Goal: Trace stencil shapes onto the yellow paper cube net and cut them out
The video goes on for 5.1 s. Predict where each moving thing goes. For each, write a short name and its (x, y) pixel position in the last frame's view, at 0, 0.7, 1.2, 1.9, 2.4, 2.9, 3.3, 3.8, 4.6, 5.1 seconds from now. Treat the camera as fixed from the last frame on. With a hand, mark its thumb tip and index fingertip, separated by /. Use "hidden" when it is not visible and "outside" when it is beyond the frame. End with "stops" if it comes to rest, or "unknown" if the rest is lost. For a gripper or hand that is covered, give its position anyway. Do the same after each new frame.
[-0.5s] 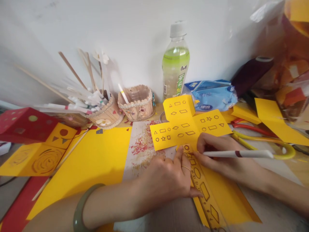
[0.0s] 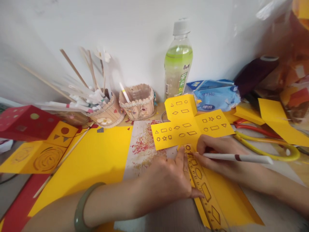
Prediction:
white marker with dark red band: (233, 157) (233, 159) (230, 157) (209, 141) (210, 144) (214, 142) (217, 146) (216, 147) (212, 143) (210, 143)
left hand: (202, 199)/(185, 156) (201, 197)/(186, 155) (203, 194)/(186, 156) (203, 193)/(183, 158) (203, 192)/(183, 158) (202, 192)/(183, 158) stops
right hand: (195, 152)/(206, 161) (196, 153)/(208, 161) (193, 153)/(208, 160) (190, 150)/(202, 152) (191, 150)/(202, 152) (191, 151)/(202, 154) (191, 154)/(203, 157) (191, 155)/(203, 157) (191, 153)/(203, 155) (191, 153)/(202, 154)

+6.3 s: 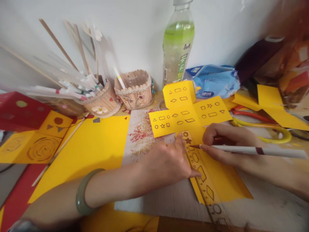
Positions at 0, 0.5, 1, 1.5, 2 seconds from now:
white marker with dark red band: (249, 150) (243, 155) (243, 160) (232, 140) (209, 145)
right hand: (202, 145)/(214, 150) (199, 146)/(212, 153) (199, 151)/(213, 158) (198, 148)/(213, 148) (193, 144)/(200, 147)

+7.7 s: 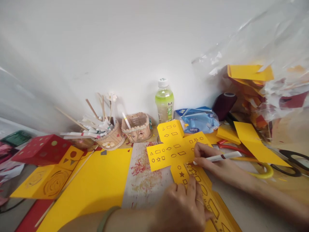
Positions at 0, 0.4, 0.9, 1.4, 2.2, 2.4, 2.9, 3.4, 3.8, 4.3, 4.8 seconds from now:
white marker with dark red band: (217, 158) (219, 159) (221, 159) (219, 158) (224, 163) (222, 166) (219, 167) (210, 166) (190, 155) (183, 147) (190, 145)
left hand: (220, 212)/(198, 182) (223, 213)/(194, 176) (221, 215)/(192, 178) (226, 222)/(192, 176) (210, 215)/(191, 177) (217, 213)/(191, 175) (210, 209)/(191, 177) (210, 209)/(190, 179) (211, 206)/(190, 178) (211, 206)/(189, 179) (210, 209)/(190, 179)
right hand: (194, 158)/(202, 161) (194, 158)/(203, 162) (196, 157)/(202, 161) (196, 157)/(202, 159) (195, 161)/(205, 165) (195, 162)/(205, 167) (193, 160)/(203, 166) (192, 163)/(201, 168) (189, 159)/(190, 159) (185, 158)/(186, 157) (187, 155)/(189, 155)

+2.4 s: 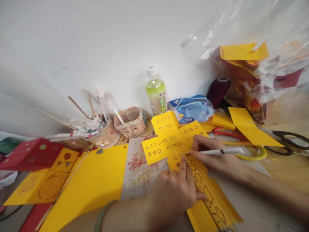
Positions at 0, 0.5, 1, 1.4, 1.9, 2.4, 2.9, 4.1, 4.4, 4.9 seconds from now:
white marker with dark red band: (217, 152) (214, 154) (206, 154) (186, 144) (178, 138) (185, 135) (226, 148) (217, 158) (214, 155) (216, 157)
left hand: (214, 197)/(188, 164) (207, 194)/(187, 166) (207, 194)/(187, 168) (208, 192)/(186, 167) (208, 192)/(186, 168) (207, 195)/(187, 168) (210, 196)/(187, 166) (206, 197)/(188, 165) (207, 197)/(187, 166) (209, 194)/(188, 165)
right hand: (190, 151)/(201, 155) (189, 150)/(198, 155) (188, 153)/(197, 156) (185, 148)/(186, 148) (180, 148)/(182, 147) (183, 146)/(185, 145) (196, 151)/(208, 153) (193, 160)/(203, 163) (191, 159)/(204, 160) (191, 158)/(203, 161)

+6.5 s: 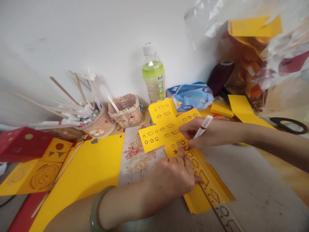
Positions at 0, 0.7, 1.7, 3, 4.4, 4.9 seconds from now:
white marker with dark red band: (200, 131) (193, 129) (304, 156) (214, 160) (227, 149) (223, 150)
left hand: (207, 179)/(185, 153) (206, 178)/(185, 153) (199, 181)/(183, 155) (192, 179)/(193, 166) (196, 178)/(195, 167) (198, 177)/(195, 164)
right hand: (188, 142)/(196, 141) (188, 140)/(193, 138) (239, 143)/(244, 147) (201, 159)/(191, 147) (199, 143)/(211, 154) (197, 146)/(208, 155)

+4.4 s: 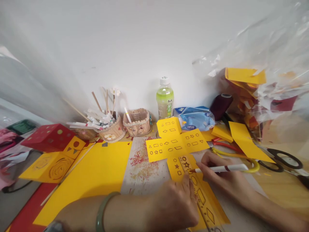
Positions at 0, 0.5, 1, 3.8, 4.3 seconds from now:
white marker with dark red band: (221, 169) (218, 170) (219, 175) hidden hidden
clear shape stencil ruler: (199, 197) (199, 196) (199, 195) (203, 203) (206, 212)
left hand: (194, 195)/(193, 184) (195, 194)/(193, 181) (195, 194)/(194, 182) (210, 228)/(209, 211) outside/(194, 229)

